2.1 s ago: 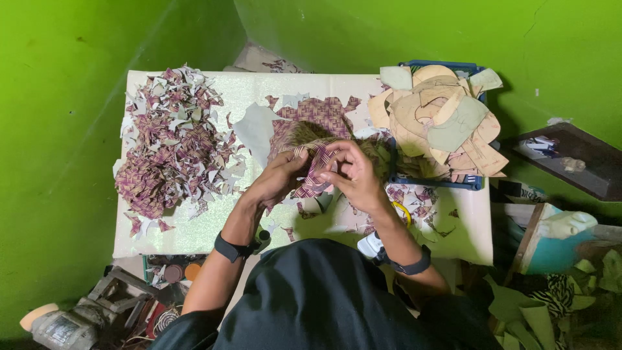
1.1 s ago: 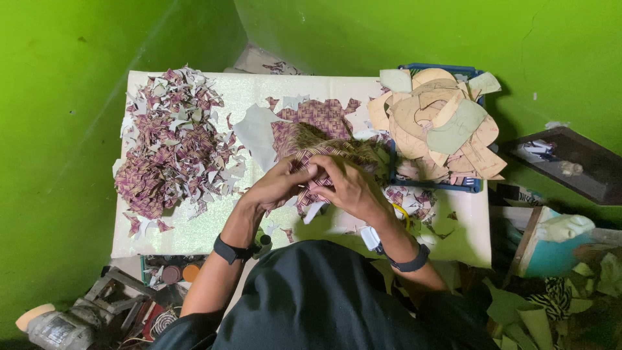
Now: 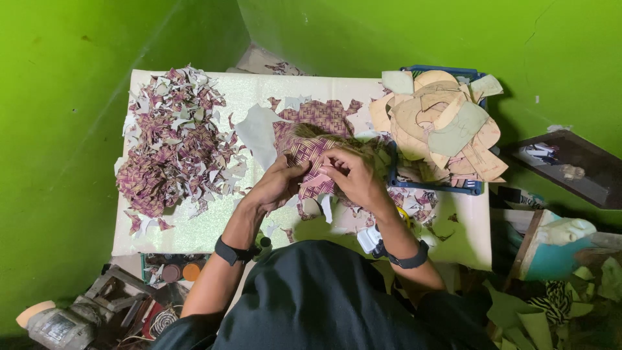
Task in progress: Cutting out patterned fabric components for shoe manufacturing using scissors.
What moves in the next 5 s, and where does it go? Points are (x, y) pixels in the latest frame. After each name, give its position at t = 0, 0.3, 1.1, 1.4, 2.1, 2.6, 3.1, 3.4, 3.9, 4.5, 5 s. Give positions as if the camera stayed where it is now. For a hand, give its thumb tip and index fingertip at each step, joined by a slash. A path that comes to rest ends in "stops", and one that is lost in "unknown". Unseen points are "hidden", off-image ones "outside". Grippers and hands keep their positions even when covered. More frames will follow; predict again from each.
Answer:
pink scalloped paper template: (325, 179) (322, 179) (321, 172) (318, 167) (308, 150) (317, 159) (307, 165) (297, 168) (285, 167) (271, 168) (280, 164)
purple woven-pattern fabric sheet: (319, 156) (320, 154) (319, 153) (315, 150) (322, 149) (318, 146) (304, 149) (297, 149) (295, 153) (286, 150) (299, 154)
left hand: (306, 163)/(305, 175) (307, 163)/(310, 164) (312, 186)/(314, 165) (309, 181)/(307, 160) (304, 167)/(296, 150) (316, 173)/(308, 152) (307, 179)/(298, 153) (293, 175)/(287, 161) (280, 179)/(269, 165) (272, 184)/(265, 174) (277, 177)/(268, 157)
right hand: (321, 169)/(321, 158) (319, 167)/(317, 148) (315, 168)/(320, 155) (326, 159)/(338, 156) (310, 194)/(316, 199) (324, 161)/(325, 161) (314, 167)/(315, 166) (302, 168)/(304, 171) (297, 179)/(309, 191) (272, 185)/(266, 159) (321, 177)/(322, 161)

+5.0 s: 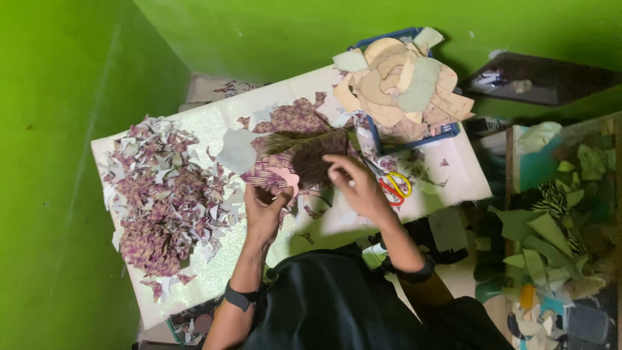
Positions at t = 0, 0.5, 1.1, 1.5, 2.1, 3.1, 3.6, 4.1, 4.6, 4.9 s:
scissors with orange and yellow handles: (383, 176) (386, 176) (381, 175) (384, 173) (341, 228) (323, 208) (323, 206) (327, 205) (340, 219) (344, 217)
pink scalloped paper template: (288, 177) (297, 169) (287, 173) (284, 162) (275, 148) (290, 165) (292, 164) (288, 162) (297, 170) (303, 177)
purple woven-pattern fabric sheet: (301, 160) (319, 152) (306, 157) (302, 155) (294, 152) (308, 169) (308, 167) (307, 165) (310, 168) (316, 171)
left hand: (290, 189)/(274, 174) (296, 184)/(281, 169) (289, 188)/(273, 172) (286, 177)/(267, 158) (280, 162)/(253, 152) (295, 179)/(267, 162) (299, 180)/(275, 166) (292, 178)/(262, 162) (298, 187)/(266, 158) (300, 194)/(272, 159)
right hand: (332, 173)/(326, 158) (388, 191)/(398, 178) (386, 193)/(391, 191) (373, 189)/(376, 194) (359, 264)/(337, 246) (343, 243)/(316, 225) (353, 243)/(318, 230) (338, 234)/(331, 231) (359, 253)/(341, 239) (371, 253)/(348, 239)

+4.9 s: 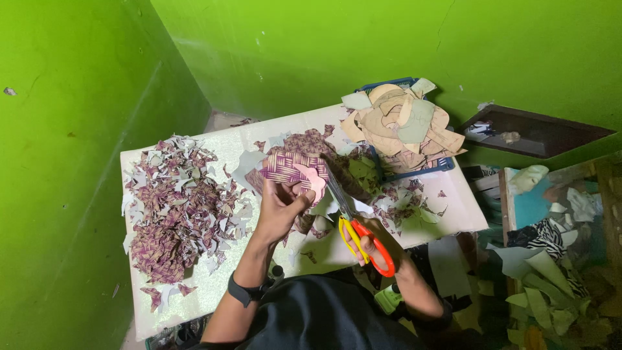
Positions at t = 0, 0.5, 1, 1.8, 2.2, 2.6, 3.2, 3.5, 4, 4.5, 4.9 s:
scissors with orange and yellow handles: (348, 218) (347, 220) (351, 222) (353, 227) (356, 231) (352, 233) (361, 234) (368, 236) (376, 236) (368, 238) (368, 234)
pink scalloped paper template: (314, 179) (314, 182) (321, 193) (320, 208) (314, 216) (315, 222) (313, 229) (318, 233) (321, 240) stops
purple woven-pattern fabric sheet: (326, 175) (330, 179) (339, 184) (341, 192) (340, 196) (338, 197) (343, 203) (344, 208) (344, 212) (342, 211) (339, 212)
left hand: (311, 193)/(289, 161) (308, 199)/(295, 167) (315, 208)/(306, 177) (310, 221)/(311, 192) (297, 224)/(308, 194) (300, 230)/(315, 197) (295, 232)/(305, 210) (298, 236)/(327, 210) (304, 241)/(329, 224) (301, 246)/(333, 235) (300, 242)/(332, 231)
right hand: (372, 245)/(349, 242) (371, 247)/(353, 246) (369, 245)/(355, 250) (378, 249)/(358, 250) (381, 253)/(363, 252) (382, 257)/(360, 255) (387, 256)/(376, 254) (394, 256)/(378, 250) (406, 259)/(392, 245) (399, 268)/(391, 240) (389, 266)/(392, 234)

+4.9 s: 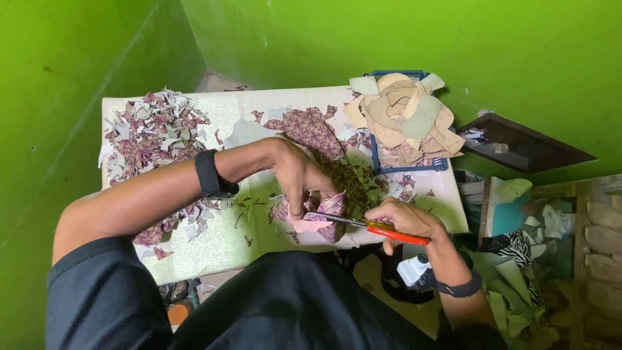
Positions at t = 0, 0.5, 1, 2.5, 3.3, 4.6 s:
scissors with orange and yellow handles: (362, 224) (352, 201) (345, 193) (332, 150) (341, 155) (336, 159)
pink scalloped paper template: (310, 225) (308, 193) (304, 179) (303, 157) (298, 167) (295, 164)
purple woven-pattern fabric sheet: (335, 197) (318, 205) (320, 200) (298, 208) stops
left hand: (293, 221)/(326, 216) (295, 189)/(327, 180) (291, 175)/(324, 165) (290, 168)/(272, 104) (288, 164)/(296, 154) (289, 164)/(289, 154)
right hand: (379, 258)/(386, 227) (360, 210)/(368, 214) (351, 204)/(361, 203) (303, 183)/(307, 165) (305, 167)/(323, 158) (305, 171)/(321, 160)

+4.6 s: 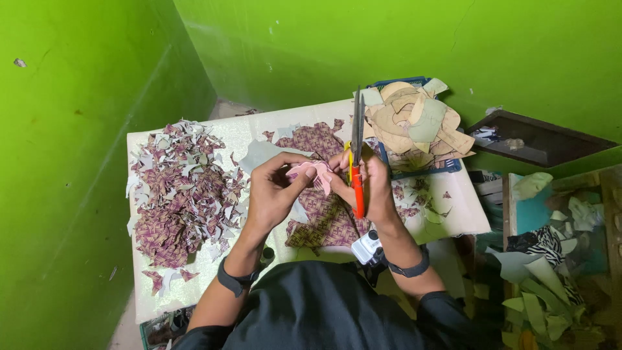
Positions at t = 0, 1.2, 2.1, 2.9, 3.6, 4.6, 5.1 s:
scissors with orange and yellow handles: (356, 163) (350, 165) (350, 170) (364, 154) (365, 150) (352, 160) (344, 186)
pink scalloped paper template: (318, 172) (306, 173) (303, 175) (314, 161) (314, 155) (305, 169) (276, 144)
small purple woven-pattern fabric cutout: (309, 174) (314, 182) (306, 177) (318, 168) (316, 168) (310, 172) (287, 143)
left hand: (312, 172)/(311, 163) (317, 178)/(313, 166) (313, 175)/(308, 170) (300, 171)/(300, 155) (307, 176)/(298, 155) (317, 172)/(310, 163) (285, 141)/(274, 144)
right hand: (328, 177)/(342, 166) (327, 179)/(341, 167) (325, 183)/(341, 172) (337, 169)/(351, 162) (336, 167)/(351, 160) (328, 177)/(343, 167) (334, 198)/(337, 195)

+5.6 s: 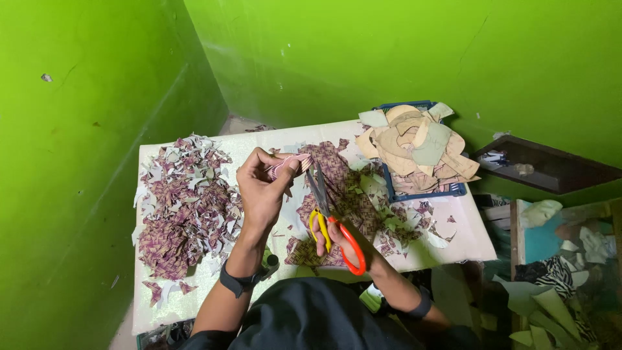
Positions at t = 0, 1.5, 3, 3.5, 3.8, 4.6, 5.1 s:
scissors with orange and yellow handles: (326, 213) (330, 205) (359, 182) (355, 180) (357, 181) (364, 200) (358, 235)
pink scalloped paper template: (291, 162) (296, 175) (313, 187) (316, 189) (311, 187) (301, 183) (305, 185)
small purple woven-pattern fabric cutout: (299, 164) (307, 176) (319, 178) (320, 179) (317, 177) (311, 177) (318, 180)
left hand: (292, 161)/(281, 168) (301, 173)/(291, 177) (307, 187)/(301, 179) (312, 190)/(309, 172) (314, 196)/(307, 171) (310, 194)/(302, 166) (309, 202)/(318, 166)
right hand: (334, 224)/(315, 234) (341, 226)/(327, 233) (325, 201)/(343, 193) (326, 194)/(341, 193) (327, 195)/(342, 192) (339, 215)/(350, 209) (360, 262)/(354, 240)

